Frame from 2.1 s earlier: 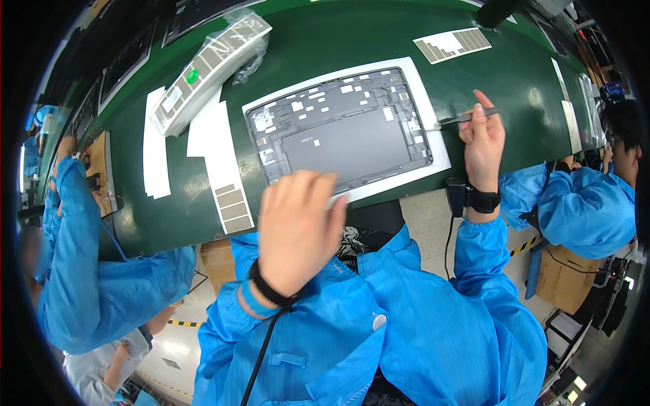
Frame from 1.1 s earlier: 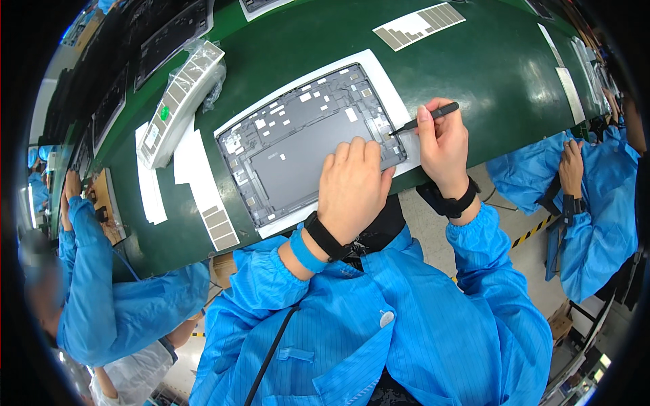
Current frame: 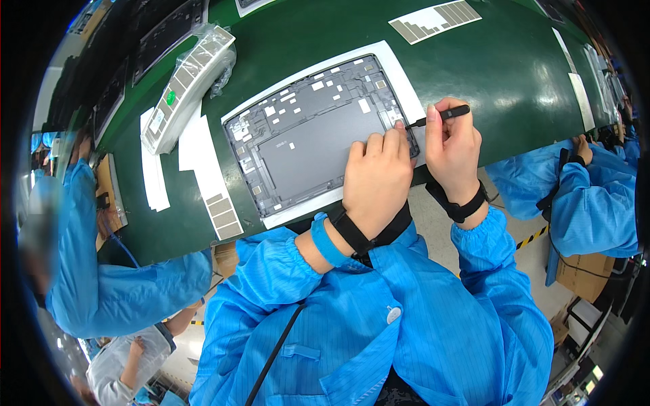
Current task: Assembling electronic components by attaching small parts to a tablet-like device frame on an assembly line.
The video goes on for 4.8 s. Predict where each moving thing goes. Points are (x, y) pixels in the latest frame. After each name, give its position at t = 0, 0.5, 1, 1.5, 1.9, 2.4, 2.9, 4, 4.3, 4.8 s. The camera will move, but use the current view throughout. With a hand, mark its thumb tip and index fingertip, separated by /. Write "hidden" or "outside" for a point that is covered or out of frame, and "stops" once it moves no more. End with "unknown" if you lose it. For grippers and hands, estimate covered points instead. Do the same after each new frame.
black tweezers: (439, 117) (482, 123) (408, 116) (436, 109) (475, 98) (458, 137) (460, 135) (503, 106) (509, 126) (507, 125)
gray tablet frame with white liner: (317, 137) (317, 137) (316, 130) (317, 101) (378, 77) (387, 106) (375, 92) outside outside outside
left hand: (407, 163)/(399, 126) (411, 172)/(406, 124) (251, 164)/(243, 172) (197, 126)/(222, 114) (271, 73)/(298, 72) (298, 99)/(296, 91) (288, 84)/(308, 81) outside outside outside
right hand: (429, 111)/(437, 109) (490, 114)/(473, 123) (406, 122)/(420, 123) (435, 117)/(444, 120) (473, 104)/(478, 111) (459, 145)/(468, 146) (454, 133)/(464, 137) (497, 103)/(502, 107) (501, 122)/(508, 126) (499, 116)/(506, 124)

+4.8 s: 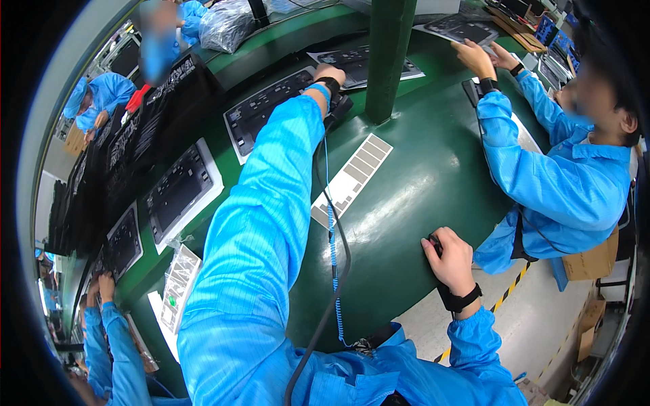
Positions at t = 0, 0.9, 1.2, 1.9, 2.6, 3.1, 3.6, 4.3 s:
black tweezers: (436, 244) (427, 239) (438, 235) (409, 290) (402, 272) (339, 317) (272, 354) (262, 348)
gray tablet frame with white liner: (357, 66) (339, 70) (339, 70) (339, 70) (339, 70) (339, 70) hidden hidden
gray tablet frame with white liner: (264, 110) (251, 113) (251, 114) (311, 309) (312, 305) (294, 324) stops
left hand: (335, 73)/(329, 75) (208, 147)/(206, 146) (202, 124)/(203, 129) (242, 340)/(238, 325) (276, 342)/(251, 323) (255, 371)/(238, 355) (266, 364)/(242, 350) (270, 366)/(244, 351)
right hand: (426, 240)/(435, 242) (422, 236)/(431, 241) (429, 234)/(438, 238) (388, 290)/(379, 282) (382, 278)/(391, 273) (388, 291)/(402, 282) (261, 352)/(266, 351) (251, 345)/(258, 346)

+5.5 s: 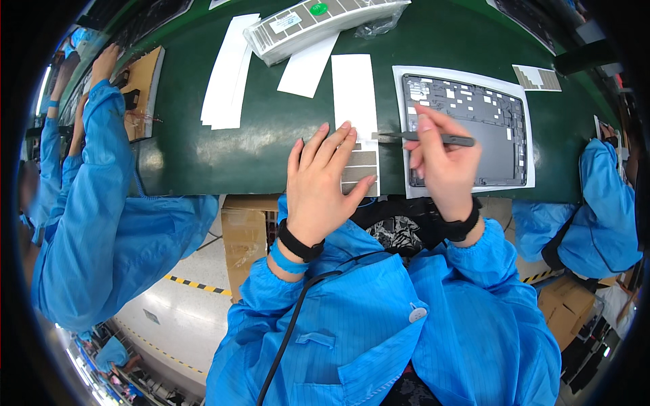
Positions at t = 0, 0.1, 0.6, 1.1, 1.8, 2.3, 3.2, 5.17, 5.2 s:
black tweezers: (425, 137) (455, 124) (451, 110) (451, 110) (450, 113) (451, 112) (408, 143) (450, 161) (450, 161)
left hand: (363, 178)/(354, 131) (359, 173)/(353, 126) (408, 151)/(400, 118) (407, 154)/(401, 119) (406, 155)/(401, 119) (410, 150)/(409, 110) (357, 195)/(366, 161) (411, 195)/(407, 155) (413, 194)/(409, 154)
right hand: (420, 119)/(410, 108) (452, 106)/(441, 98) (448, 98)/(439, 101) (443, 97)/(436, 103) (444, 98)/(435, 104) (441, 98)/(434, 104) (398, 136)/(391, 139) (443, 154)/(435, 156) (443, 154)/(435, 156)

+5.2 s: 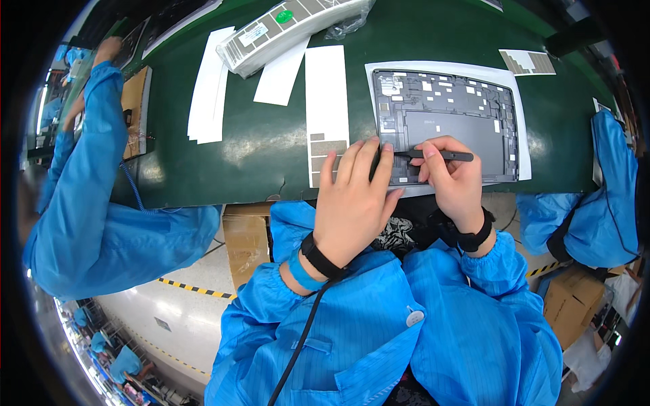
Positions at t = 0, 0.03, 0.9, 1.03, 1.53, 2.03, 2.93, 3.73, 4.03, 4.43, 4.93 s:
black tweezers: (433, 154) (433, 154) (374, 134) (368, 132) (365, 129) (504, 116) (534, 158) (534, 161) (534, 160) (534, 160) (561, 174)
left hand: (393, 191)/(385, 152) (396, 190)/(388, 150) (354, 199)/(351, 161) (356, 199)/(352, 161) (356, 197)/(352, 158) (350, 192)/(347, 155) (487, 181)/(485, 172) (488, 181)/(486, 172) (492, 182)/(496, 163) (495, 177)/(501, 154) (460, 181)/(474, 151)
right hand: (424, 147)/(416, 150) (424, 148)/(416, 150) (371, 130)/(366, 132) (360, 131)/(358, 131) (359, 126)/(354, 128) (506, 111)/(520, 98) (529, 154)/(543, 137) (525, 156)/(541, 139) (525, 156)/(538, 141) (525, 156)/(538, 142) (568, 174)/(561, 167)

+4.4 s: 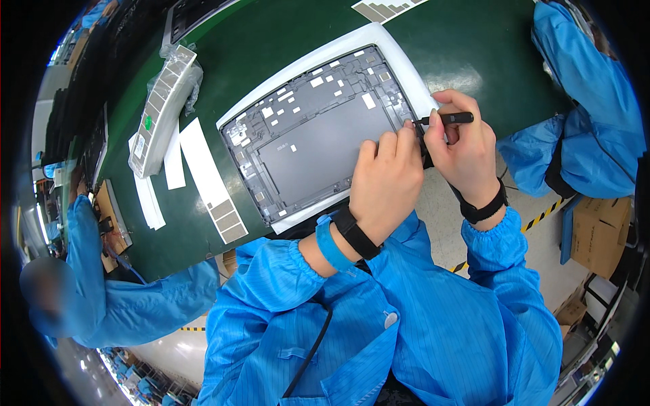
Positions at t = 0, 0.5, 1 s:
black tweezers: (445, 119) (504, 115) (437, 110)
left hand: (409, 159)/(407, 128) (340, 194)/(336, 157) (253, 177)/(241, 189)
right hand: (431, 118)/(438, 93) (513, 110)/(499, 104) (425, 109)/(450, 108)

